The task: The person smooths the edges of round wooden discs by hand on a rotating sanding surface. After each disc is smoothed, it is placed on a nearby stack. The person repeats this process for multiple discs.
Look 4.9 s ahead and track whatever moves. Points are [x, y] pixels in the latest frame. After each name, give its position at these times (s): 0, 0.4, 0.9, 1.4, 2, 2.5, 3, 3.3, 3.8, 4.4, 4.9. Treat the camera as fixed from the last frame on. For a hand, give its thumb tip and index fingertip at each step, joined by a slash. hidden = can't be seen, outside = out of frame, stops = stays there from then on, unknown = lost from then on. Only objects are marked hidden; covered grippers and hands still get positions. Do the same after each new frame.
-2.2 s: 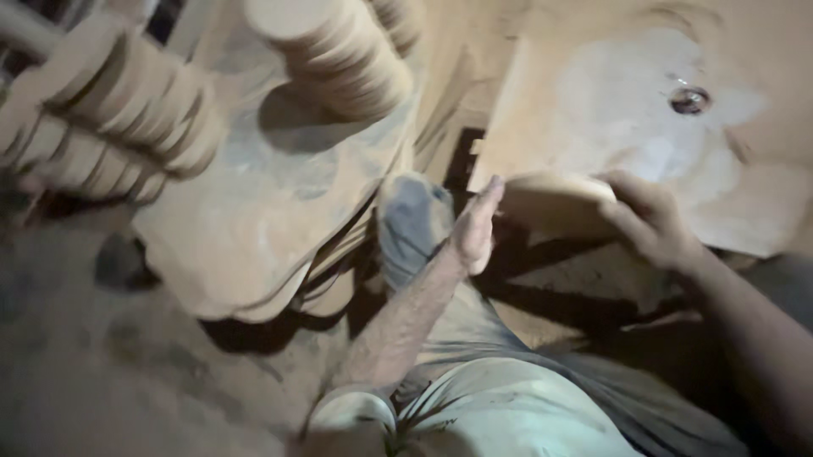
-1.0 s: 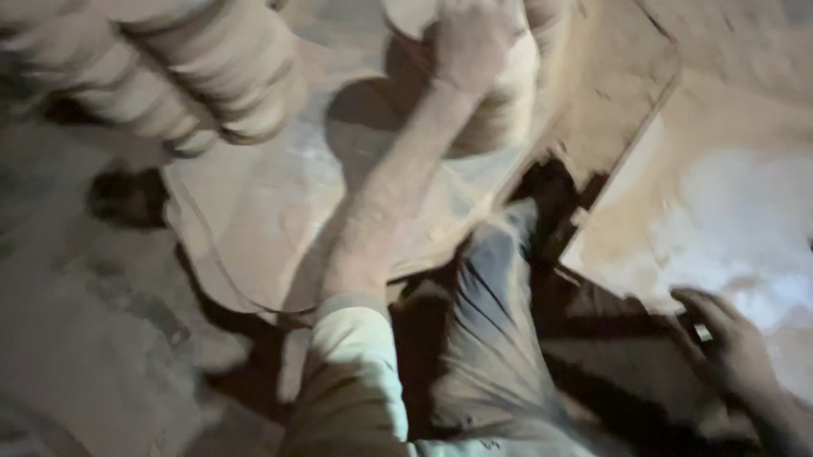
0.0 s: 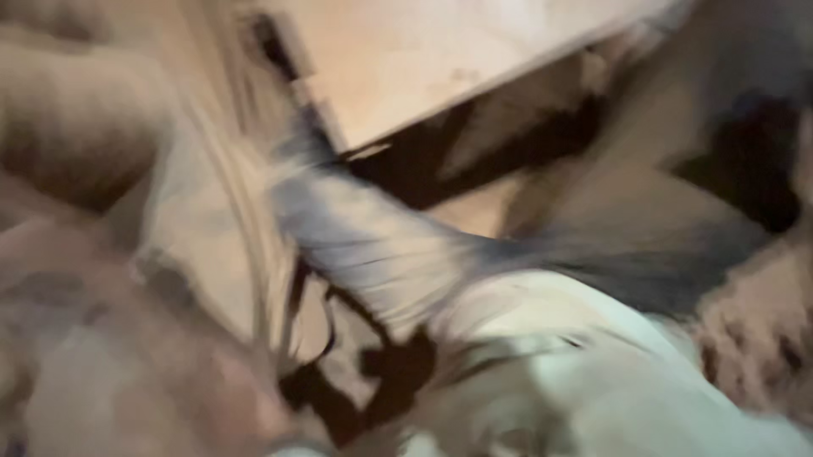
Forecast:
stack of oval wooden discs: outside outside outside outside outside [22, 217] [116, 259] [104, 267] stops
oval wooden disc: hidden hidden hidden hidden hidden outside outside outside outside [188, 211] [667, 52]
left hand: [83, 81]/outside [12, 208]/outside outside outside outside [72, 305]/[68, 300] [172, 312]/[175, 301] [147, 320]/[147, 312] outside [89, 220]/[77, 145] [550, 19]/outside
right hand: [495, 120]/[493, 99] [341, 130]/[335, 105] [92, 185]/[74, 166] outside outside [12, 112]/[2, 138] [114, 195]/[121, 213] [113, 207]/[103, 209] [238, 295]/[212, 274] [391, 189]/[363, 31] [635, 92]/[657, 22]

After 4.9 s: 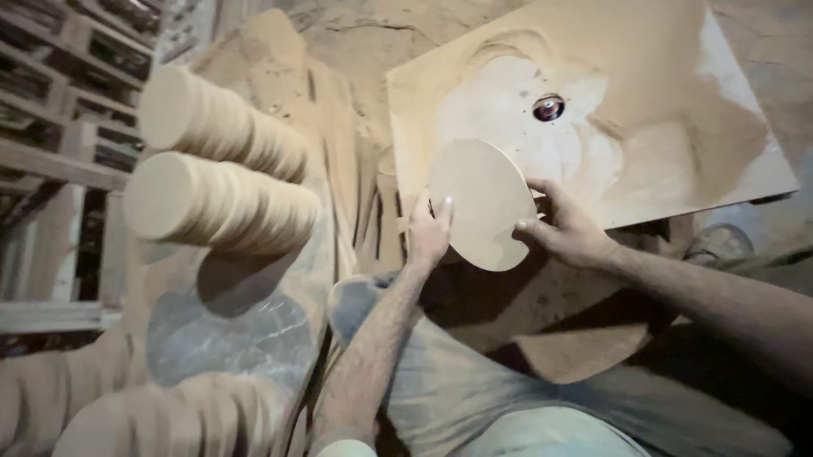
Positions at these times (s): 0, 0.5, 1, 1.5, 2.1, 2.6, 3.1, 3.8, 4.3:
oval wooden disc: [483, 203] [496, 190] [507, 184] [512, 185] [514, 188] [512, 187] [507, 177] [499, 153] [512, 155]
left hand: [450, 198]/[438, 180] [504, 229]/[504, 184] [499, 236]/[517, 178] [502, 231]/[522, 184] [512, 224]/[525, 183] [518, 214]/[519, 177] [519, 197]/[510, 164] [502, 177]/[499, 141] [515, 174]/[510, 139]
right hand: [520, 226]/[520, 185] [529, 230]/[535, 191] [520, 252]/[531, 193] [518, 252]/[535, 195] [521, 252]/[534, 190] [538, 248]/[533, 197] [552, 238]/[530, 203] [527, 209]/[514, 181] [536, 205]/[527, 180]

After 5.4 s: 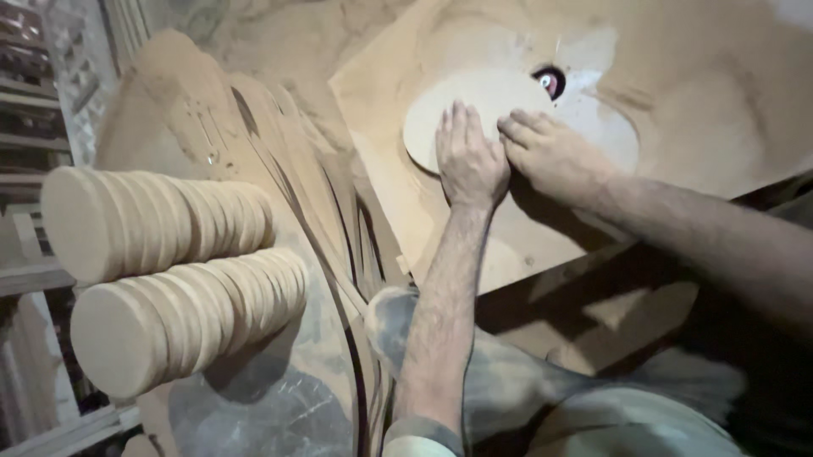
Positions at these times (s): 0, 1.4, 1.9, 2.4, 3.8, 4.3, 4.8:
oval wooden disc: [480, 123] [493, 120] [483, 123] [480, 114] [496, 153] [480, 143] [481, 131]
left hand: [491, 137]/[468, 105] [503, 176]/[467, 109] [503, 163]/[460, 119] [494, 138]/[457, 108] [528, 207]/[486, 137] [527, 188]/[467, 133] [527, 166]/[466, 117]

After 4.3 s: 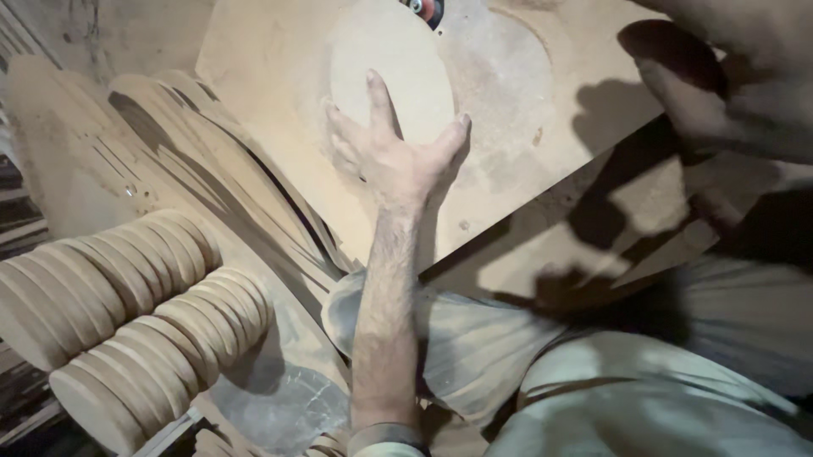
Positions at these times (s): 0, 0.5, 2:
oval wooden disc: [391, 86] [387, 70] [396, 104]
left hand: [464, 128]/[372, 77] [457, 99]/[364, 55] [474, 156]/[366, 84]
right hand: [627, 69]/[622, 38] [594, 90]/[559, 33] [491, 129]/[452, 80]

